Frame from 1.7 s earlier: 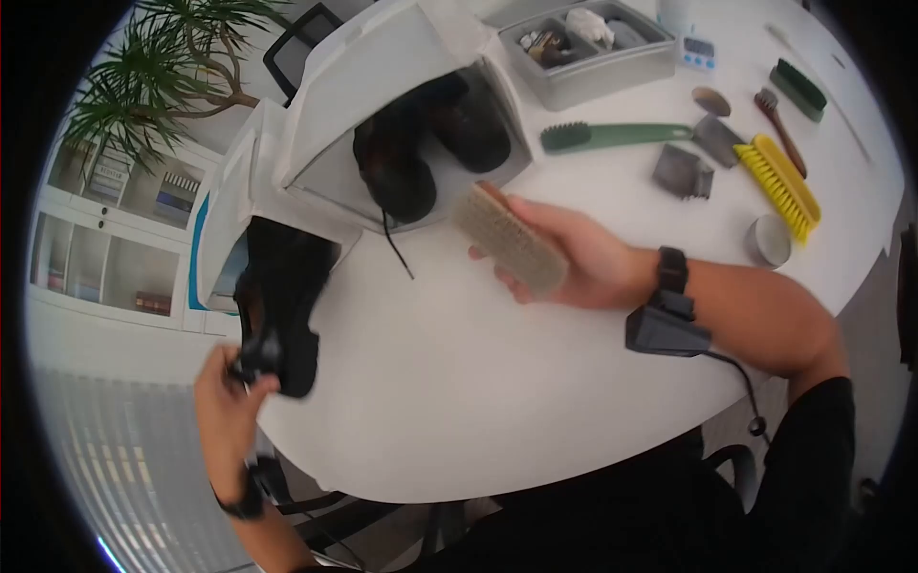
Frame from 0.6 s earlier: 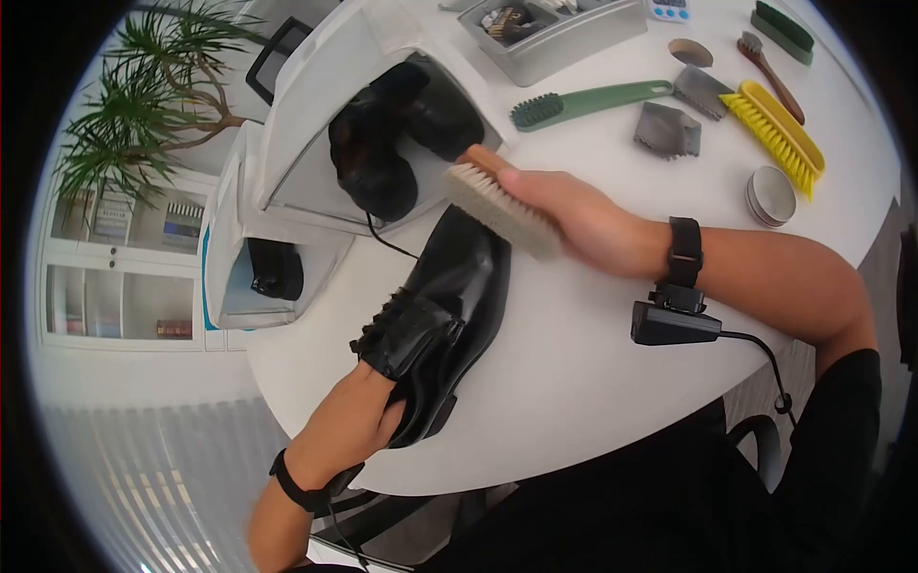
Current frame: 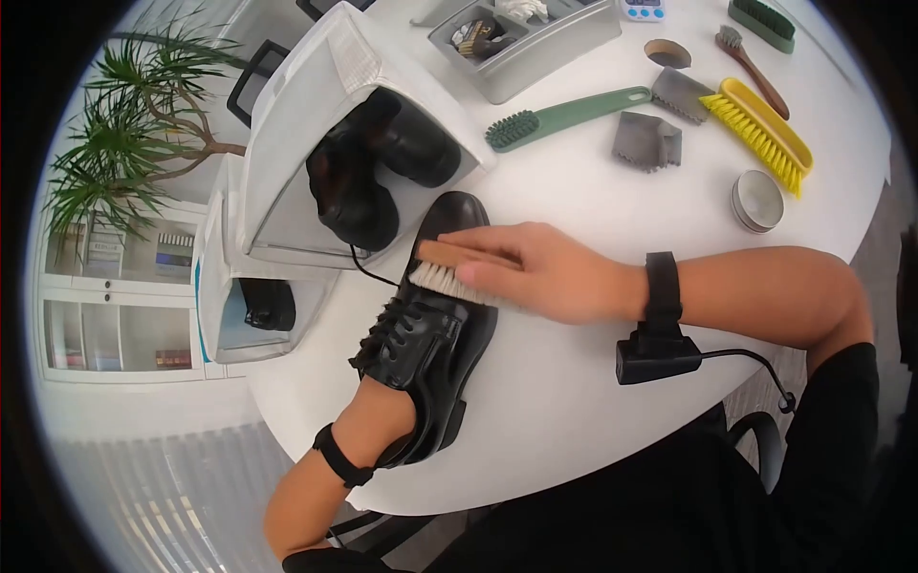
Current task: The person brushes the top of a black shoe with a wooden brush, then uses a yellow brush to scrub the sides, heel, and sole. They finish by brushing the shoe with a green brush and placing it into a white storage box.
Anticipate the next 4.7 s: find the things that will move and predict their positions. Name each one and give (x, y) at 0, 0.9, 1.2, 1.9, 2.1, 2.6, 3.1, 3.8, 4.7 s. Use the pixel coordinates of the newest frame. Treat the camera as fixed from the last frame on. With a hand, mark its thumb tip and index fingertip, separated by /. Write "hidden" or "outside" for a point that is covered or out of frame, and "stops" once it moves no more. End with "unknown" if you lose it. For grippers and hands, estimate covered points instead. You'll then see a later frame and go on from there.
black lace-up leather shoe: (430, 329) (467, 342) (472, 347) (472, 351) (484, 352) (481, 352) (484, 352) (478, 350) (472, 349)
wooden brush with pale bristles: (466, 269) (463, 214) (447, 217) (431, 227) (432, 233) (427, 292) (444, 203) hidden (455, 193)
left hand: (449, 357)/(465, 319) (471, 425)/(471, 423) (475, 429)/(472, 431) (486, 417)/(490, 386) (492, 428)/(494, 409) (481, 428)/(487, 408) (486, 439)/(486, 439) (482, 433)/(480, 433) (471, 432)/(468, 432)
right hand: (463, 279)/(453, 252) (480, 231)/(443, 183) (465, 232)/(427, 184) (455, 251)/(403, 208) (450, 256)/(408, 210) (452, 284)/(397, 241) (456, 216)/(422, 172) unknown

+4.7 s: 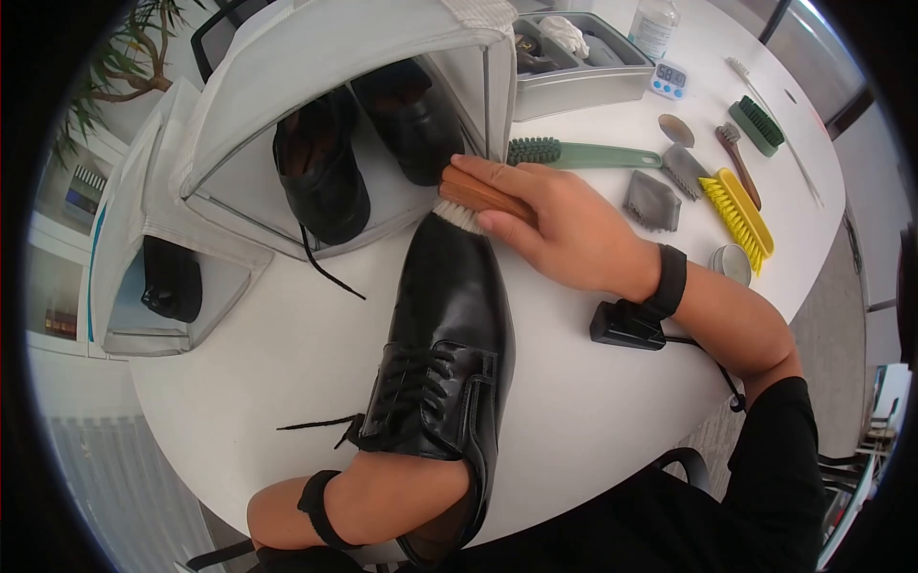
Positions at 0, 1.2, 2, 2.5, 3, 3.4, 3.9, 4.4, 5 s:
wooden brush with pale bristles: (482, 201) (482, 201) (484, 202) (484, 203) (482, 215) (458, 310) (477, 218) (464, 280) (466, 265)

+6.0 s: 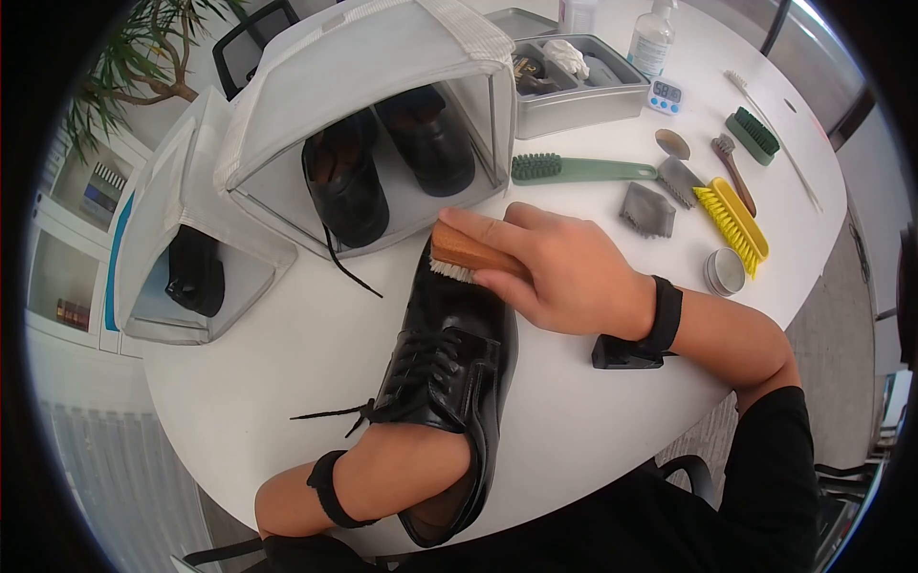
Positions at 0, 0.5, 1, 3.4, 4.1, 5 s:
wooden brush with pale bristles: (475, 255) (480, 234) stops
right hand: (488, 276)/(456, 214) (492, 253)/(465, 191) stops

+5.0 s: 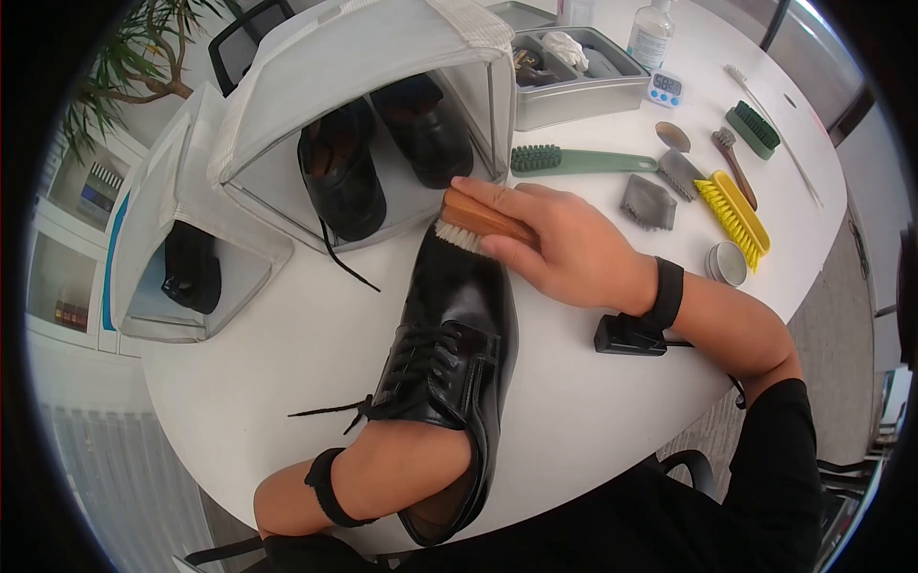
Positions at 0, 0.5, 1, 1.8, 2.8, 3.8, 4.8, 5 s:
wooden brush with pale bristles: (482, 222) (482, 221) (482, 222) (484, 224) (470, 239) (448, 294) (455, 272) (462, 228)
right hand: (493, 245)/(467, 180) (492, 244)/(467, 180) (492, 243)/(467, 180) (494, 245)/(468, 182) (486, 270)/(450, 202) (475, 302)/(426, 244) (481, 285)/(435, 225) (483, 264)/(442, 205)

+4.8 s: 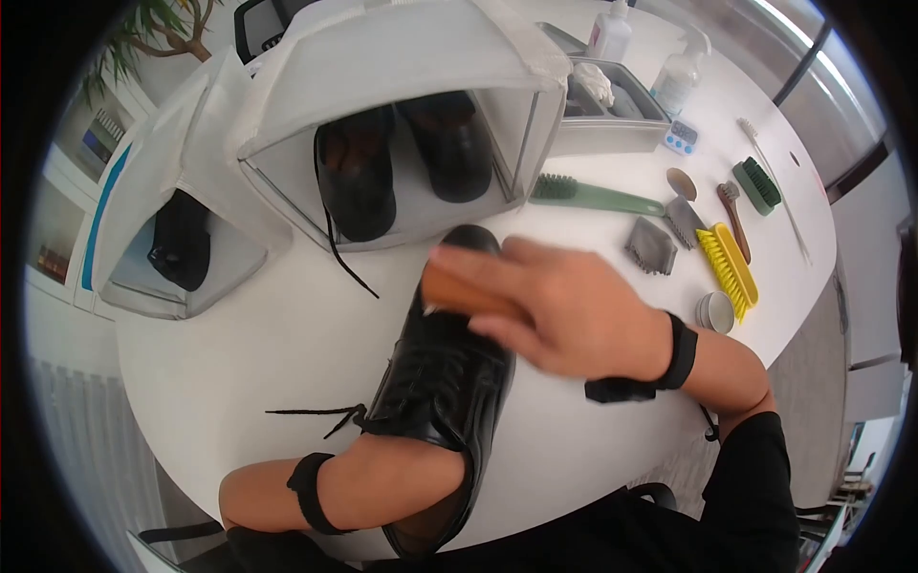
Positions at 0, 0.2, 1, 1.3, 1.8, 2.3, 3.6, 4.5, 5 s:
wooden brush with pale bristles: (470, 294) (481, 250) (472, 296) (475, 273) (471, 293) stops
right hand: (493, 309)/(457, 243) (496, 289)/(465, 223) (491, 325)/(454, 251) (493, 316)/(460, 245) (491, 319)/(452, 246) (488, 324)/(454, 254) (490, 310)/(459, 243) stops

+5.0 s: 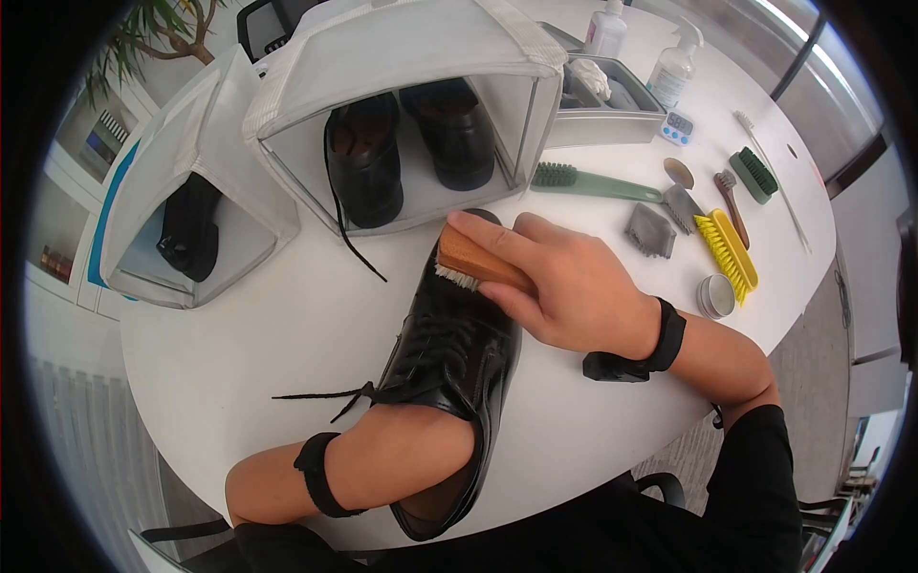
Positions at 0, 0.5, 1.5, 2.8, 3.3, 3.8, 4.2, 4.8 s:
wooden brush with pale bristles: (480, 262) (480, 262) (481, 291) (487, 246) (488, 252) (486, 289) (486, 279) (494, 249)
right hand: (494, 288)/(464, 219) (501, 289)/(465, 214) (502, 322)/(458, 245) (505, 284)/(472, 212) (502, 293)/(468, 218) (503, 308)/(461, 234) (503, 305)/(461, 233) (505, 280)/(472, 209)

